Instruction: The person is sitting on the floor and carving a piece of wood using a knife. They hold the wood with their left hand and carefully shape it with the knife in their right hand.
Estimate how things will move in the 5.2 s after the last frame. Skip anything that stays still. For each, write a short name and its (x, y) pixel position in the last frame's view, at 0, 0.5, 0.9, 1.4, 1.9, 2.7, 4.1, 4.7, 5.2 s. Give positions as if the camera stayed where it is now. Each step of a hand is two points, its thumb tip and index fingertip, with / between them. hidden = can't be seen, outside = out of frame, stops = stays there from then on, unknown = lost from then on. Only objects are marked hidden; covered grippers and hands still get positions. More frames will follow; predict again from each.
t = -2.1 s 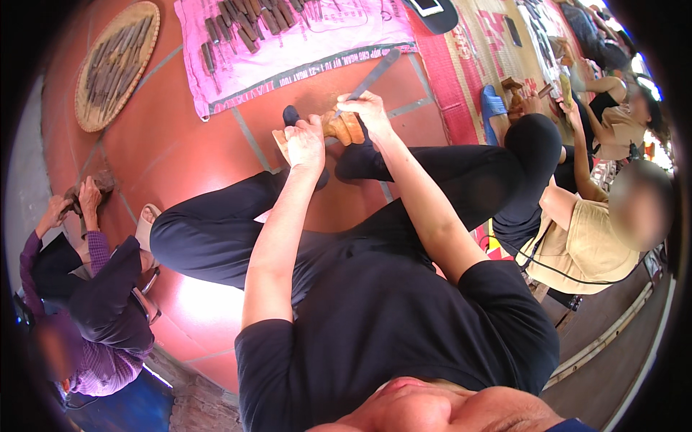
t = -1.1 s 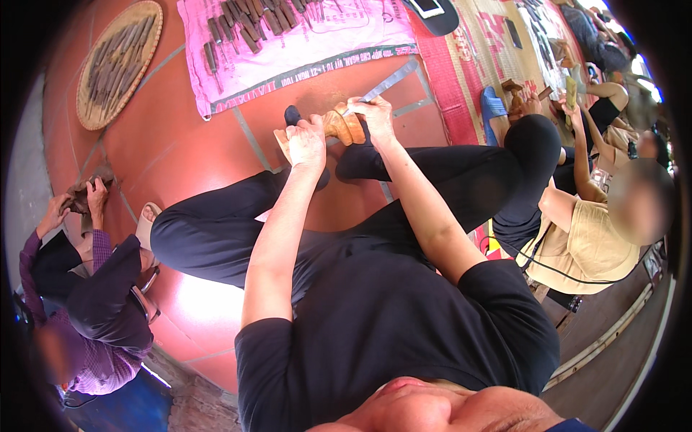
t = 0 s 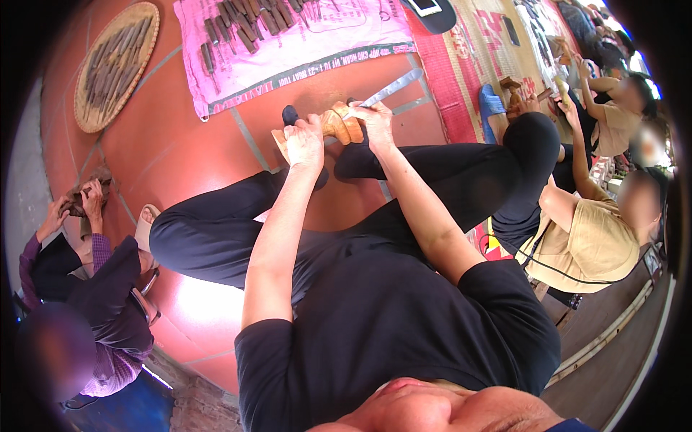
long steel carving knife: (383, 93) (379, 92) (375, 92) (368, 93) (371, 93) (378, 96) (374, 100) (386, 101) (387, 105)

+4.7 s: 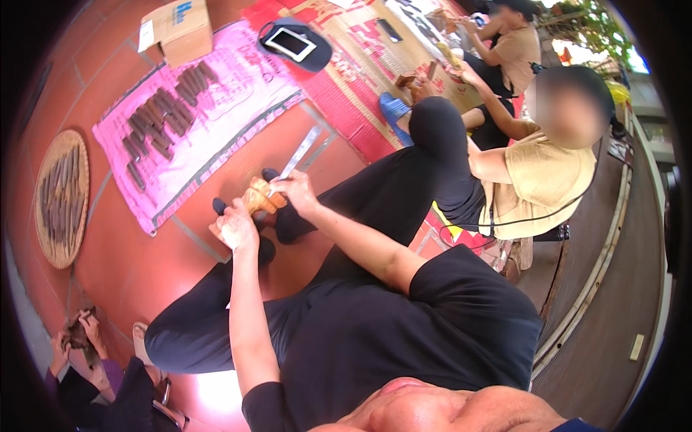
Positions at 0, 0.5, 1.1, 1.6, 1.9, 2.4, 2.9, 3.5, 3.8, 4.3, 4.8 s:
long steel carving knife: (295, 159) (296, 162) (291, 161) (298, 158) (295, 161) (296, 161) (287, 166) (288, 166) (280, 172) (293, 165) (300, 164)
right hand: (274, 186)/(275, 182) (274, 189)/(274, 183) (272, 187)/(271, 182) (275, 187)/(275, 181) (274, 189)/(274, 183) (275, 188)/(275, 183) (271, 193)/(272, 187) (272, 195)/(273, 189) (269, 199)/(269, 190) (275, 195)/(274, 188) (279, 192)/(279, 187)

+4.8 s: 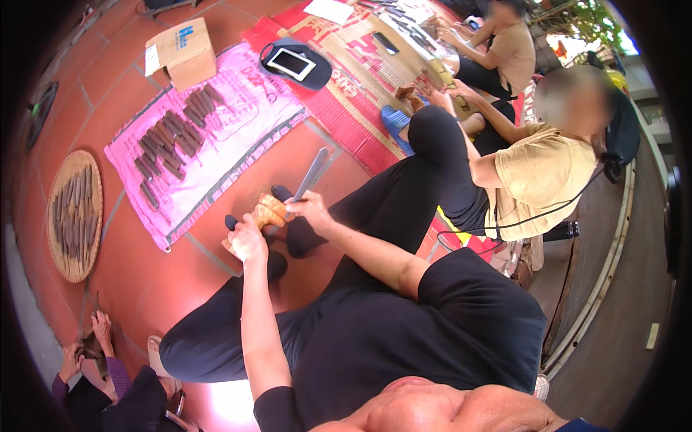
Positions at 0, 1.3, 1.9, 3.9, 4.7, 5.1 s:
long steel carving knife: (307, 180) (298, 182) (302, 174) (270, 172) stops
right hand: (288, 208)/(288, 204) (284, 209)/(283, 204) (282, 200)/(282, 195) (264, 198)/(264, 193) stops

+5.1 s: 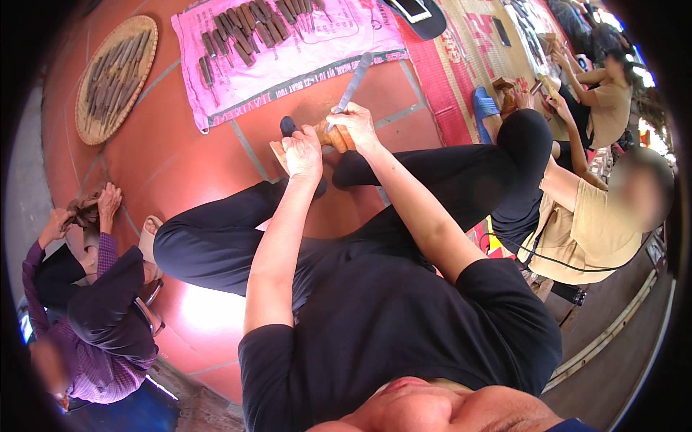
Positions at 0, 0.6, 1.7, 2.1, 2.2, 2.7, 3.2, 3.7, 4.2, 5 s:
long steel carving knife: (350, 90) (360, 87) (359, 93) (362, 93) (371, 94) (359, 93) (363, 90) (361, 87) (370, 86) (371, 104)
right hand: (333, 115)/(336, 110) (335, 109)/(341, 104) (337, 115)/(342, 109) (339, 114)/(344, 108) (341, 113)/(345, 108) (336, 117)/(340, 111) (339, 113)/(344, 109) (336, 109)/(343, 109) (343, 103)/(351, 104) (341, 121)/(344, 111)

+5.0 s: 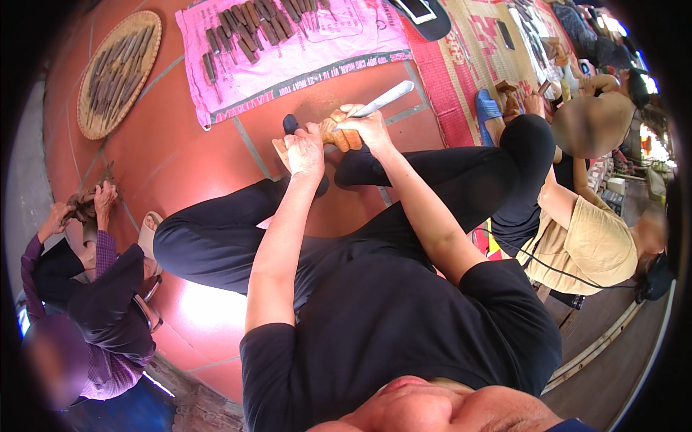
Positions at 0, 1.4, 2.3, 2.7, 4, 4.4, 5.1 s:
right hand: (344, 121)/(347, 112) (344, 128)/(347, 123) (342, 136)/(345, 127) (343, 136)/(345, 127) (348, 129)/(351, 125) (349, 125)/(351, 122) (346, 122)/(348, 119)

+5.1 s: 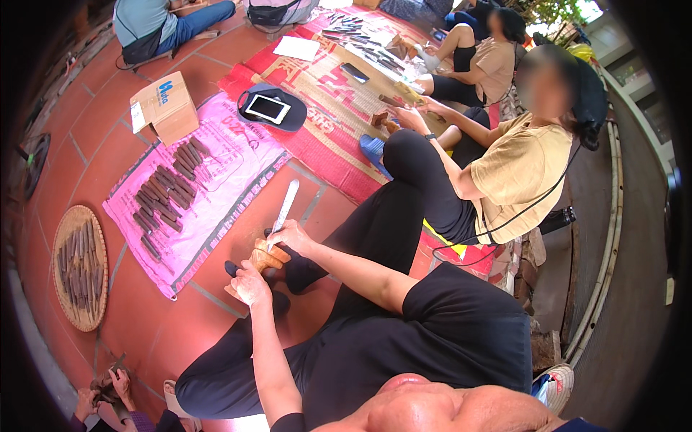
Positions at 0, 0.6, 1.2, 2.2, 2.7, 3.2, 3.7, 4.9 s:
long steel carving knife: (283, 214) (275, 217) (277, 211) (263, 216) (268, 207) (265, 211) (257, 216) (272, 210)
right hand: (270, 243)/(270, 239) (265, 243)/(264, 239) (266, 239)/(266, 236) (260, 245)/(261, 240) (258, 235)/(261, 232) (257, 240)/(257, 235) (256, 243)/(257, 240) (264, 236)/(266, 234)

